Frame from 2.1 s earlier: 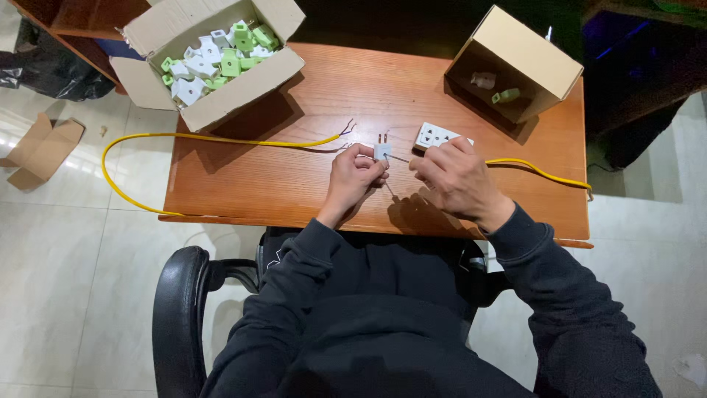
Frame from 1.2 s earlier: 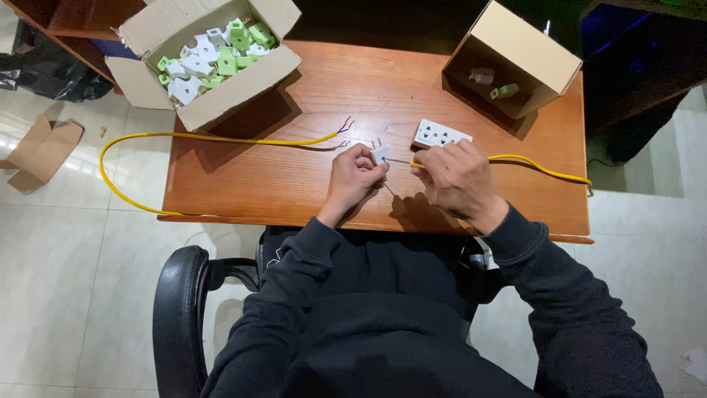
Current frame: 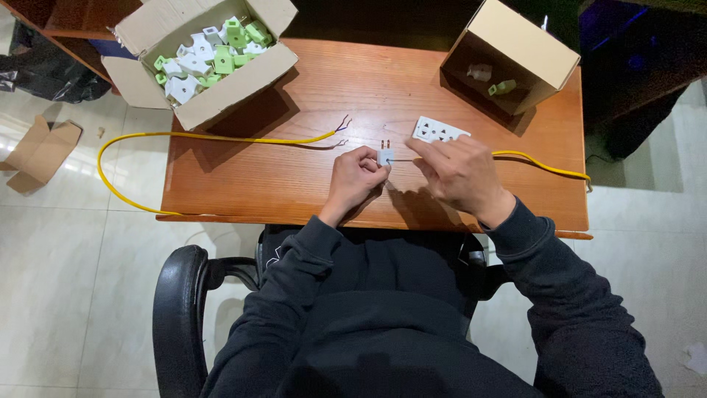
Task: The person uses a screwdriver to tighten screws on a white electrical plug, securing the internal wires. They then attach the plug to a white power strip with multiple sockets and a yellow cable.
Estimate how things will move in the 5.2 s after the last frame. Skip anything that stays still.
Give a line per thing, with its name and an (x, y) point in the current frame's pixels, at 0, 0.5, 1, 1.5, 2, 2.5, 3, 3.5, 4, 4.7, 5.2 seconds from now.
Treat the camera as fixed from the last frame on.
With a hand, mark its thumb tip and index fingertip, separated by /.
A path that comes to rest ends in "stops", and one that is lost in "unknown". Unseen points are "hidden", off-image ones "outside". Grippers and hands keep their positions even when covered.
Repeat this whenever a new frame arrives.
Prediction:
yellow and red screwdriver: (419, 160) (417, 163) (416, 162) (423, 161) (419, 158) (414, 142) (396, 143) stops
white plug body: (386, 157) (386, 156) (386, 156) (385, 156) (383, 152) (380, 148) (380, 148) (384, 157) (376, 158) (369, 158) (375, 166)
left hand: (388, 170)/(384, 162) (389, 171)/(384, 162) (391, 171)/(385, 162) (388, 169)/(382, 161) (389, 169)/(384, 161) (387, 161)/(381, 157) (385, 160)/(380, 158) (385, 160)/(384, 159) (373, 155)/(379, 146) (363, 155)/(376, 147) (368, 159)/(382, 152)
right hand: (418, 161)/(408, 143) (410, 170)/(406, 143) (411, 175)/(401, 138) (421, 167)/(396, 143) (418, 159)/(407, 137) (422, 151)/(418, 147) (393, 163)/(397, 149) (387, 172)/(386, 146) (373, 173)/(378, 146) (386, 171)/(387, 147) (388, 151)/(384, 141)

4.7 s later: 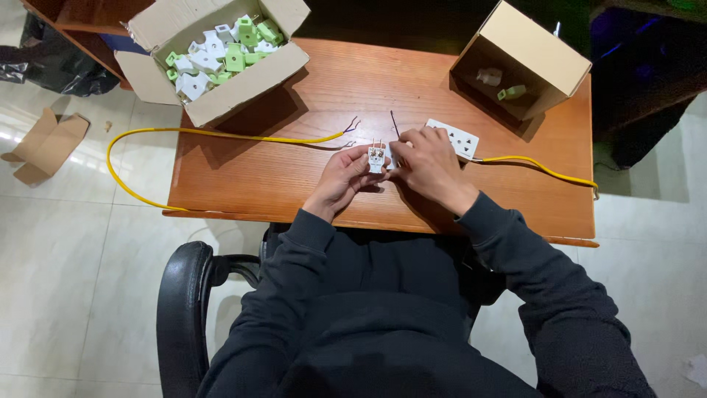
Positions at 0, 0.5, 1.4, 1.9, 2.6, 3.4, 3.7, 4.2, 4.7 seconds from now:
yellow and red screwdriver: (400, 143) (400, 145) (402, 148) (400, 144) (402, 143) (404, 147) (410, 144) (424, 159) (424, 158)
white plug body: (376, 159) (381, 167) (377, 161) (373, 160) (371, 161) (362, 159) stops
brass plug prong: hidden hidden hidden (383, 156) (385, 154) (378, 165) (378, 167) (385, 171) (384, 172)
left hand: (370, 157)/(382, 149) (374, 160)/(389, 154) (374, 166)/(376, 147) (371, 163)/(377, 155) (381, 165)/(377, 148) (380, 170)/(380, 160) (380, 173)/(380, 163) (381, 176)/(381, 168) (385, 179)/(384, 169)
right hand: (391, 173)/(393, 149) (395, 153)/(391, 143) (399, 147)/(396, 149) (391, 163)/(385, 160) (396, 161)/(390, 157) (406, 158)/(410, 151) (414, 160)/(419, 156) (445, 147)/(435, 147) (445, 144)/(435, 145)

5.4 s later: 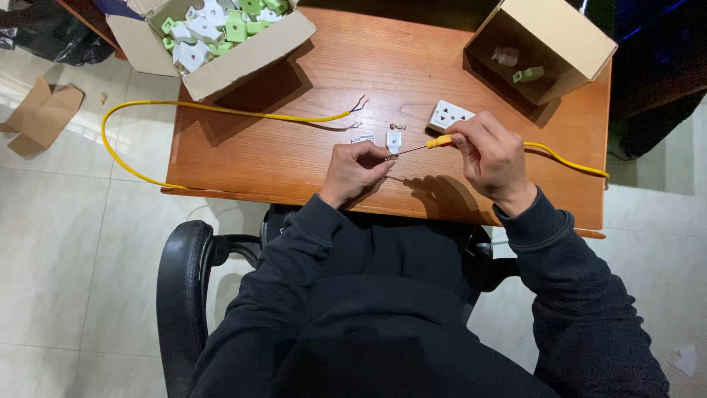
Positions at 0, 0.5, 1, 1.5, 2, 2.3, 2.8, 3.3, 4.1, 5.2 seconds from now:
yellow and red screwdriver: (433, 144) (434, 143) (434, 142) (431, 151) (436, 144) (436, 126) (438, 115) (438, 118) (444, 119) (441, 124)
brass plug prong: (391, 157) (392, 158) (392, 157) (392, 161) (393, 161) (393, 136) (392, 126) stops
left hand: (393, 166)/(392, 156) (393, 165)/(391, 156) (393, 165)/(391, 155) (394, 169)/(395, 159) (394, 166)/(397, 156) (395, 142)/(398, 131) (393, 131)/(395, 122) stops
right hand: (454, 135)/(450, 135) (457, 126)/(450, 129) (457, 126)/(450, 129) (430, 137)/(425, 132) (430, 146)/(426, 120) (440, 115)/(436, 90) (434, 116)/(446, 100) (434, 122)/(448, 116) (434, 118)/(436, 105) (432, 129)/(432, 118)

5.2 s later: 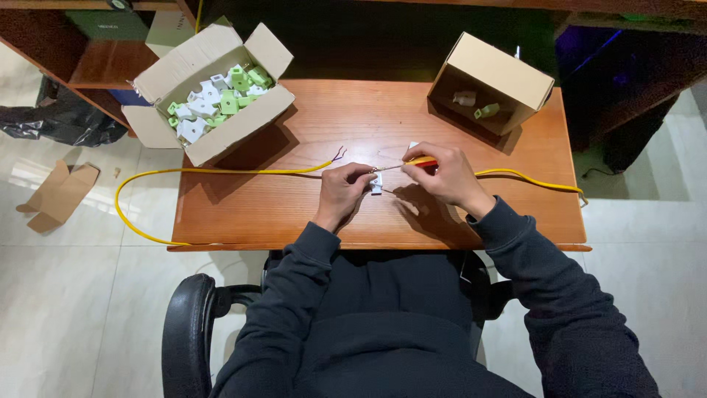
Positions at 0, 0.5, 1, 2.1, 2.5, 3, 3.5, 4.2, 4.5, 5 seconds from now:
yellow and red screwdriver: (412, 163) (412, 163) (413, 162) (383, 152) (378, 152) (378, 152) (394, 158) (415, 176) stops
brass plug prong: (376, 169) (376, 169) (376, 169) (376, 169) (365, 176) (370, 177) (376, 178) (369, 178) stops
left hand: (374, 175)/(374, 168) (374, 176)/(374, 169) (374, 177)/(374, 170) (375, 184)/(374, 176) (362, 180)/(361, 176) (369, 174)/(373, 171) (375, 181)/(373, 179) stops
right hand: (405, 167)/(403, 158) (404, 165)/(399, 152) (407, 163)/(408, 144) (387, 160)/(387, 162) (378, 164)/(382, 163) (384, 173)/(383, 166) (399, 169)/(392, 167) (418, 179)/(410, 172) stops

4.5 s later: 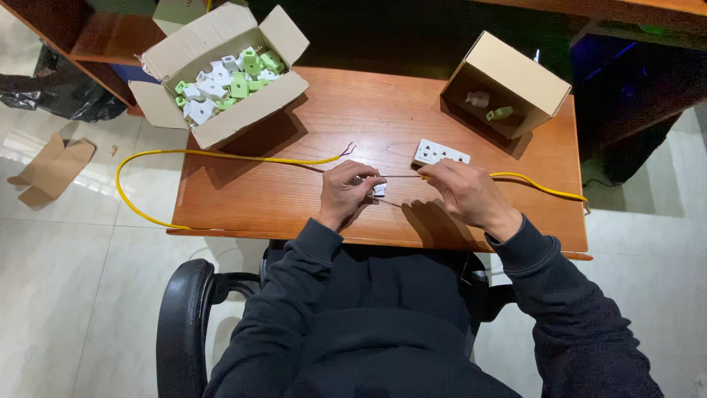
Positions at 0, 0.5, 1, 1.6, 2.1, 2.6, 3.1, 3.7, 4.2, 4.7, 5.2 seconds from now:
yellow and red screwdriver: (425, 177) (426, 176) (432, 186) (429, 177) (431, 175) (430, 179) (428, 179) (429, 179) (403, 174) stops
brass plug prong: (377, 177) (378, 177) (385, 184) (383, 184) (383, 184) (383, 185) (383, 183) (383, 183) (381, 175) (388, 189) (394, 184)
left hand: (386, 177)/(379, 173) (387, 179)/(381, 177) (389, 184)/(384, 183) (388, 186)/(384, 185) (390, 185)/(385, 186) (389, 185)/(384, 186) (388, 186)/(384, 185) (388, 185)/(384, 184) (383, 177)/(381, 174) (391, 194)/(389, 187) (346, 151)/(342, 144)
right hand: (427, 179)/(421, 172) (427, 177)/(420, 174) (433, 168)/(425, 147) (431, 170)/(431, 139) (426, 180)/(426, 147) (423, 174)/(419, 154) (416, 186)/(414, 164) (424, 174)/(416, 161) (413, 180)/(403, 170) (396, 189)/(388, 186) (402, 184)/(400, 185)

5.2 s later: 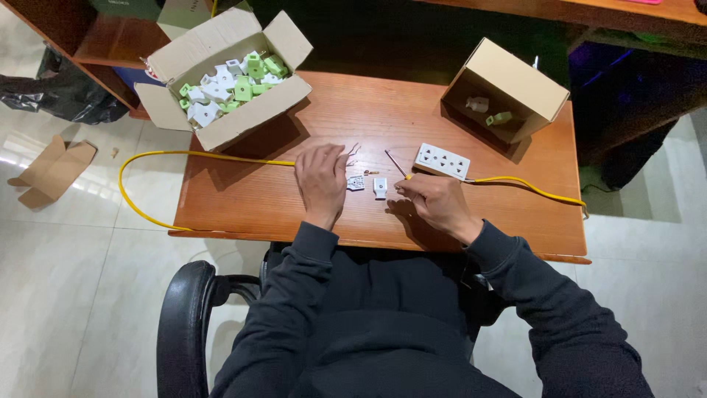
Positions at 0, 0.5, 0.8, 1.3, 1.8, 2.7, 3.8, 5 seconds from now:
brass plug prong: (394, 188) (390, 178) (385, 181) (386, 181) (384, 184) (379, 185) stops
left hand: (347, 155)/(342, 148) (367, 171)/(369, 167) (379, 183)/(380, 180) (379, 185)/(380, 183) (381, 188)/(382, 184) (381, 187)/(382, 183) (381, 191)/(380, 189) (380, 192)/(379, 190)
right hand: (402, 188)/(400, 189) (398, 179)/(394, 179) (396, 181)/(392, 185) (398, 178)/(394, 185) (391, 182)/(389, 187) (412, 178)/(408, 169) (406, 181)/(407, 179) (398, 191)/(417, 174)

